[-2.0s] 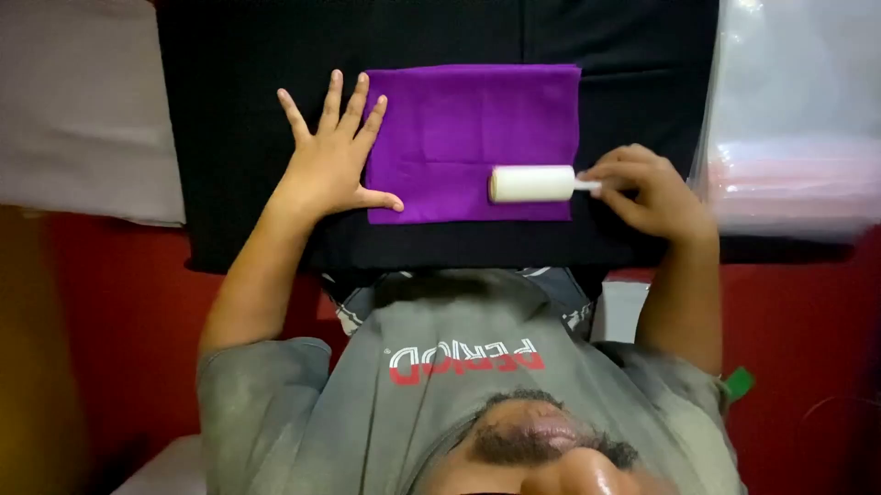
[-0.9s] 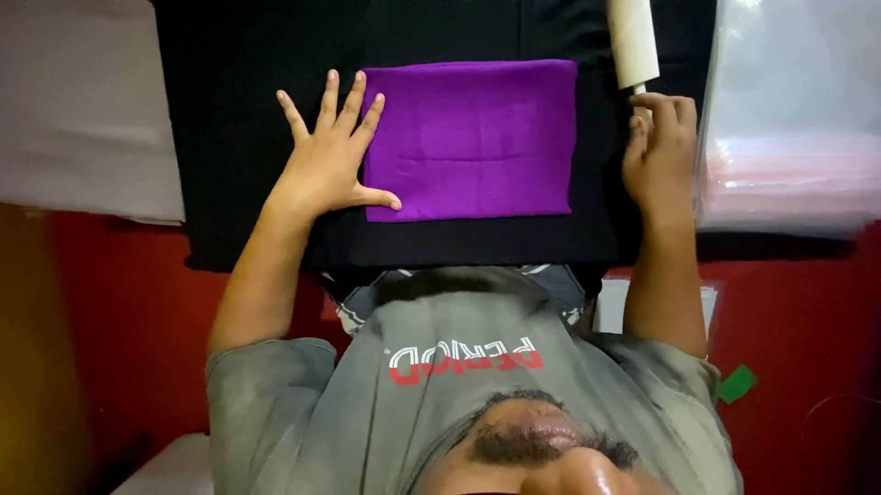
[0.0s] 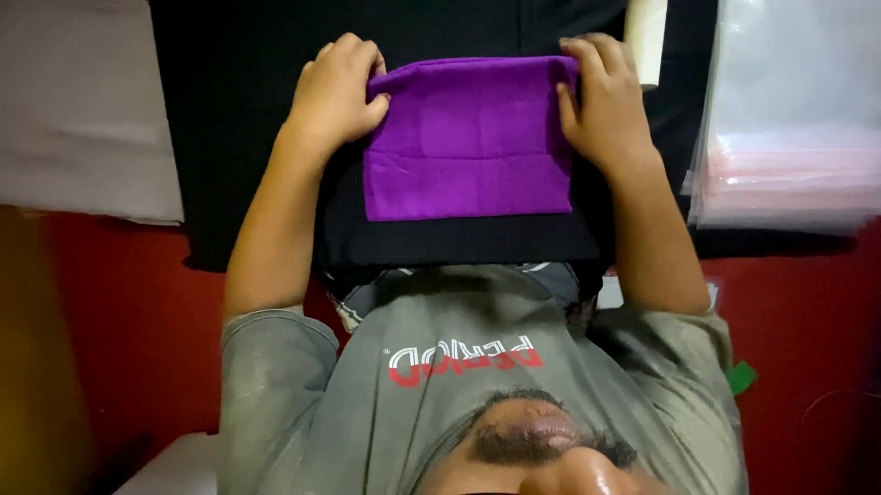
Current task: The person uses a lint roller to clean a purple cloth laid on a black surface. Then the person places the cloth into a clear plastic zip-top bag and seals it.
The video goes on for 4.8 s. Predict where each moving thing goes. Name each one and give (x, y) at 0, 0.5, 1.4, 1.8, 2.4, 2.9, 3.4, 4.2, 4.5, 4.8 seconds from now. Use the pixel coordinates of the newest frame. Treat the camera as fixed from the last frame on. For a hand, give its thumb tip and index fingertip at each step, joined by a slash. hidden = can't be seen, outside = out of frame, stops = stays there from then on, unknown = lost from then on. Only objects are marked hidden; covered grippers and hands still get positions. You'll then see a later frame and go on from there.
purple folded cloth: (469, 139) (468, 139) (504, 104) (469, 103) (457, 114) stops
white lint roller: (646, 66) (646, 66) (646, 66) (646, 66) (646, 66) (646, 66) (646, 66) (517, 113) (542, 5) (541, 31)
right hand: (561, 88)/(560, 49) (559, 100)/(571, 92) (453, 202)/(451, 192) (417, 210)/(405, 202) (496, 26)/outside (498, 34)/outside (603, 79)/(634, 82) (561, 123)/(563, 108) (585, 34)/(584, 17) (581, 60)/(580, 43)

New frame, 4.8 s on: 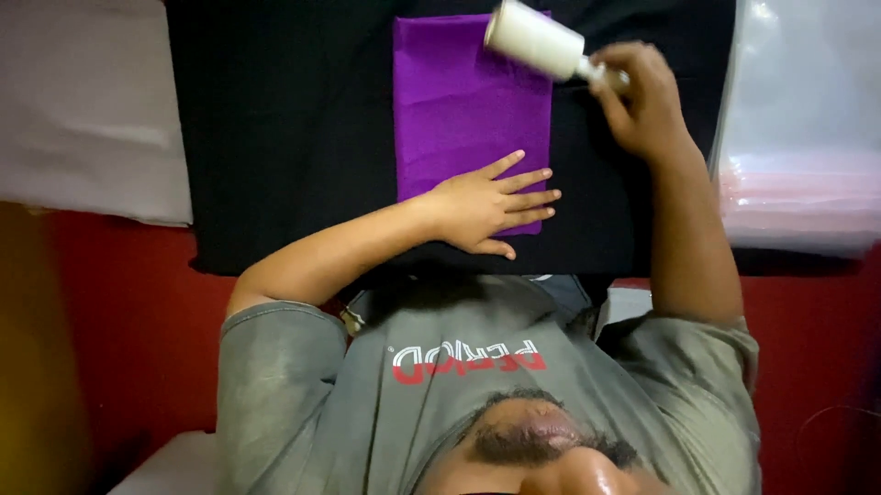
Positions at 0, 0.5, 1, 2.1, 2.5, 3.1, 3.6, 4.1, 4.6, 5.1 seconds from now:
white lint roller: (557, 51) (547, 25) (518, 68) (494, 45) (449, 37) (444, 52) (465, 103) (468, 6) (512, 24) (529, 81)
right hand: (597, 82)/(597, 65) (588, 51)/(583, 34) (566, 84)/(552, 72) (533, 66)/(528, 52) (497, 52)/(486, 41) (496, 67)/(481, 54) (512, 99)/(501, 90) (516, 28)/(507, 12) (553, 48)/(545, 34) (571, 93)/(564, 81)

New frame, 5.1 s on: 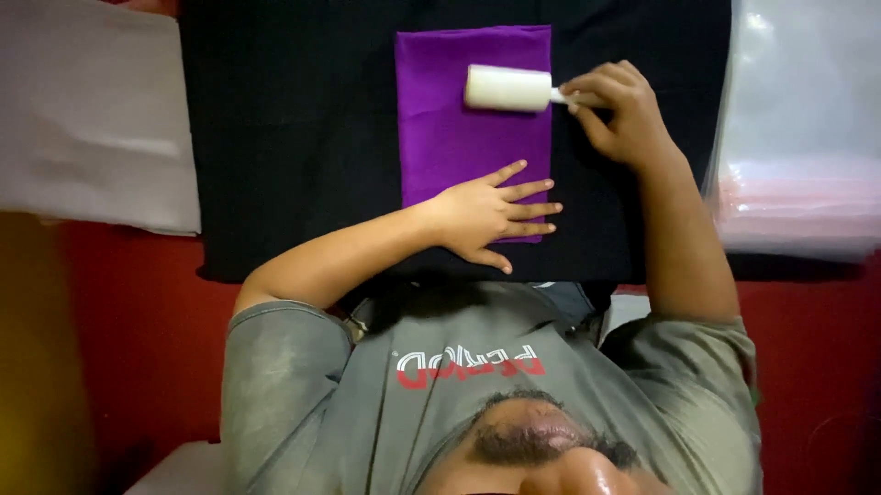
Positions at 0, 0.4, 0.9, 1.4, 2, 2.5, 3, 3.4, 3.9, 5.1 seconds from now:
white lint roller: (530, 91) (558, 15) (570, 16) (574, 112) (553, 168) (548, 220) (552, 195) (539, 120) (530, 196) (533, 162)
left hand: (510, 272)/(552, 228) (510, 272)/(552, 229) (511, 273)/(551, 230) (504, 73)/(527, 60) (505, 83)/(529, 61) (503, 81)/(527, 58) (501, 82)/(525, 55) (475, 67)/(495, 40) (473, 69)/(493, 42) (456, 62)/(471, 37)
right hand: (571, 102)/(564, 90) (590, 50)/(588, 34) (604, 54)/(597, 32) (609, 134)/(604, 123) (597, 178)/(588, 170) (593, 215)/(579, 207) (601, 197)/(585, 188) (581, 147)/(571, 131) (572, 206)/(560, 195) (574, 183)/(565, 170)

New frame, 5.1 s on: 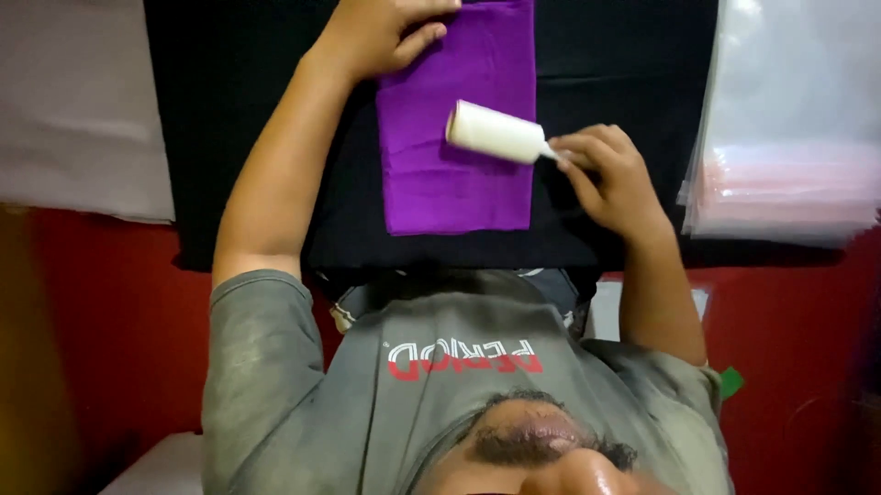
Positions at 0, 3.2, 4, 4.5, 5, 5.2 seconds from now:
white lint roller: (520, 140) (439, 209) (444, 227) (474, 229) (516, 167) (507, 233)
left hand: (439, 35)/(455, 8) (400, 19)/(398, 17) unknown
right hand: (563, 162)/(553, 148) (488, 209)/(470, 199) (495, 223)/(481, 219) (523, 227)/(504, 220) (558, 185)/(546, 171) (549, 229)/(531, 223)

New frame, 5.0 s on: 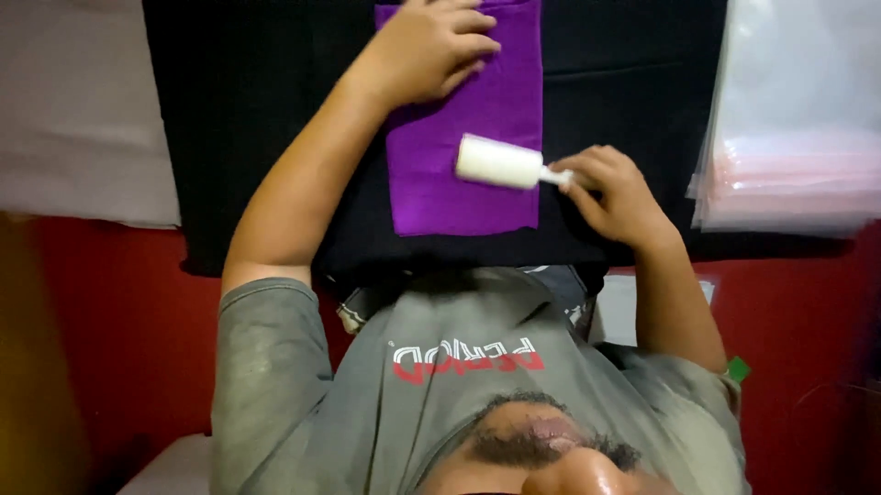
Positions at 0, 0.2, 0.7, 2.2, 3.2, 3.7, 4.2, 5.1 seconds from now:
white lint roller: (520, 168) (513, 233) (543, 159) (551, 28) (485, 42) outside (415, 32) outside
left hand: (483, 66)/(497, 49) (494, 75)/(512, 55) (493, 76)/(513, 53) (496, 255)/(531, 230) (498, 253)/(538, 213) stops
right hand: (563, 184)/(551, 171) (555, 229)/(537, 223) (585, 178)/(573, 162) (589, 62)/(579, 40) (534, 64)/(525, 51) (499, 8)/outside (472, 43)/(455, 32) (520, 15)/(510, 1)

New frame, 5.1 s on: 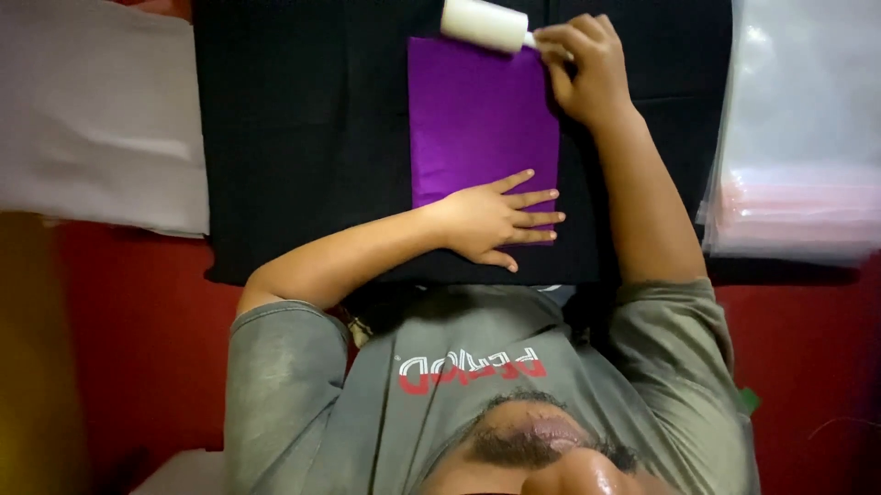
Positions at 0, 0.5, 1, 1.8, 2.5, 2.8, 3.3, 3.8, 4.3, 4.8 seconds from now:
white lint roller: (507, 30) (644, 47) (650, 80) (650, 80) (650, 80) (650, 80) (683, 104) (695, 141) (753, 120) (753, 120)
left hand: (515, 272)/(554, 237) (515, 271)/(552, 240) (467, 205)/(449, 176) (426, 228)/(391, 164) (418, 232)/(394, 169) (487, 213)/(493, 171) (513, 189)/(520, 127) (513, 190)/(519, 128) (649, 159)/(671, 129) (721, 141)/(735, 143)
right hand: (546, 49)/(537, 37) (650, 107)/(641, 97) (636, 145)/(655, 120) (539, 226)/(585, 171) (533, 231)/(580, 169) (620, 154)/(647, 136) (655, 177)/(663, 146) (661, 208)/(672, 179) (802, 206)/(831, 192) (780, 190)/(783, 175)

